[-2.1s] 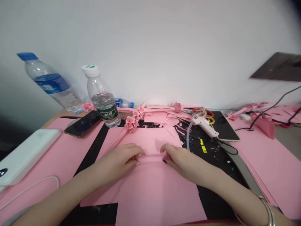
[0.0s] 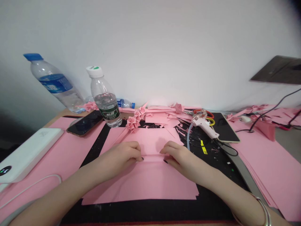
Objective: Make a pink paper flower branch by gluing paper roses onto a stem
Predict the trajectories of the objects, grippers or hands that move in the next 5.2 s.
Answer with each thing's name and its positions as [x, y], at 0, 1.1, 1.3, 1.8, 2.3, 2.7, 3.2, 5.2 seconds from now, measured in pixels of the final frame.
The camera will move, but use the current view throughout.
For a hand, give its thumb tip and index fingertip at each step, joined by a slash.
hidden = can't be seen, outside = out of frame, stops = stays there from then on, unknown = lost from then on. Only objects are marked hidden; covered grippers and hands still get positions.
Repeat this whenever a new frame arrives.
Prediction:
pink paper sheet rolled into a tube: [153, 159] [154, 148] [155, 151] [152, 156] [153, 162] [154, 164] [152, 163] [146, 159]
pale pink hot glue gun: [204, 124] [204, 124] [204, 124] [204, 124] [204, 124] [204, 124] [204, 124] [214, 115]
left hand: [135, 157]/[139, 167] [139, 147]/[144, 152] [140, 151]/[143, 158] [137, 156]/[145, 158] [142, 163]/[140, 166] [141, 164]/[141, 169] [141, 164]/[143, 171] [143, 159]/[148, 143]
right hand: [167, 157]/[160, 157] [166, 147]/[166, 150] [167, 151]/[167, 154] [165, 155]/[164, 156] [166, 161]/[166, 164] [172, 158]/[170, 163] [178, 159]/[176, 164] [201, 123]/[204, 125]

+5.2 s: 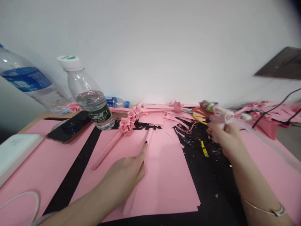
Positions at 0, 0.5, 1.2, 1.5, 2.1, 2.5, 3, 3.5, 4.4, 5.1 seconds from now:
pale pink hot glue gun: [219, 116] [174, 137] [173, 136] [173, 136] [172, 140] [171, 146] [170, 154] [171, 155] [170, 173] [169, 181]
left hand: [139, 165]/[145, 146] [137, 170]/[145, 150] [132, 172]/[144, 151] [129, 173]/[144, 151] [129, 175]/[143, 152] [127, 176]/[143, 150] [126, 178]/[142, 150] [126, 174]/[142, 150] [130, 173]/[144, 150] [131, 173]/[144, 149]
right hand: [203, 124]/[205, 126] [168, 144]/[174, 150] [167, 141]/[173, 149] [167, 141]/[171, 151] [167, 147]/[174, 159] [167, 152]/[175, 165] [167, 161]/[175, 173] [166, 164]/[175, 177] [167, 179]/[176, 200] [166, 191]/[173, 199]

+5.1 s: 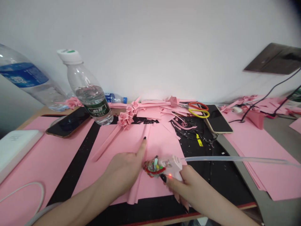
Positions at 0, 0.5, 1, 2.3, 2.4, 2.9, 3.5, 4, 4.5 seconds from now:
pale pink hot glue gun: [167, 168] [166, 176] [167, 185] [165, 195] [165, 192] [167, 170] [168, 162] [168, 151] [169, 142]
right hand: [164, 178]/[171, 184] [165, 187]/[173, 191] [166, 197]/[174, 203] [168, 207]/[173, 211] [168, 205]/[174, 208] [165, 180]/[173, 188] [166, 170]/[174, 183] [165, 161]/[175, 173] [165, 150]/[175, 162]

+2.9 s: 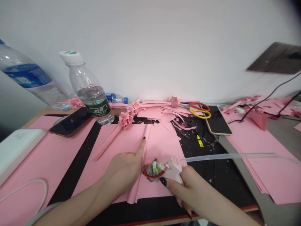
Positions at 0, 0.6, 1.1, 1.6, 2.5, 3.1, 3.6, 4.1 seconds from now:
pale pink hot glue gun: [167, 171] [168, 162] [168, 151] [168, 142] [169, 130] [174, 121] [198, 108] [186, 113]
left hand: [132, 162]/[142, 141] [132, 162]/[143, 142] [131, 162]/[143, 142] [129, 165]/[143, 144] stops
right hand: [165, 180]/[172, 188] [165, 171]/[174, 184] [165, 161]/[175, 174] [165, 150]/[174, 162] [166, 136]/[173, 147] [170, 128]/[173, 137] [196, 115]/[198, 114] [190, 117]/[193, 109]

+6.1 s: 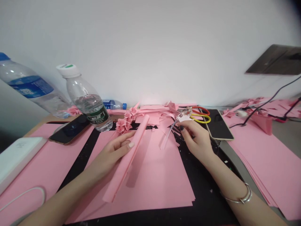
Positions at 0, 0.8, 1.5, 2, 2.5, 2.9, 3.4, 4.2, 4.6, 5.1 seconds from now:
pink paper sheet rolled into a tube: hidden [142, 160] [137, 158] [143, 156] [136, 155] [138, 155] [139, 156] [141, 154] [141, 154] [145, 153]
right hand: [183, 128]/[177, 126] [171, 134]/[166, 134] [181, 129]/[183, 132] [173, 138]/[168, 140] [175, 138]/[171, 141] stops

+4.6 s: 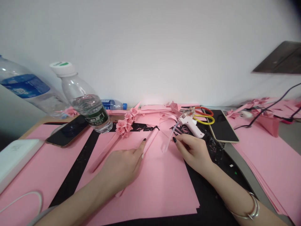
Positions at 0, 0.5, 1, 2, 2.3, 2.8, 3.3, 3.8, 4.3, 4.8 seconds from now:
pink paper sheet rolled into a tube: [142, 157] [146, 155] [142, 158] [140, 157] [135, 158] [130, 152] [134, 165] [136, 170] [151, 132] [139, 146]
left hand: [137, 156]/[143, 140] [134, 164]/[148, 146] [137, 157]/[145, 144] [141, 154]/[152, 139] [138, 153]/[144, 137] [137, 143]/[140, 133] [140, 159]/[148, 150] [141, 169]/[151, 160] [114, 122]/[135, 132] [147, 152]/[143, 143]
right hand: [178, 140]/[175, 145] [177, 140]/[175, 145] [178, 140]/[175, 145] [178, 140]/[175, 145] [178, 140]/[174, 146] [178, 139]/[175, 145] [169, 149]/[170, 135] [167, 157]/[167, 150] [178, 137]/[179, 131] [170, 149]/[169, 143]

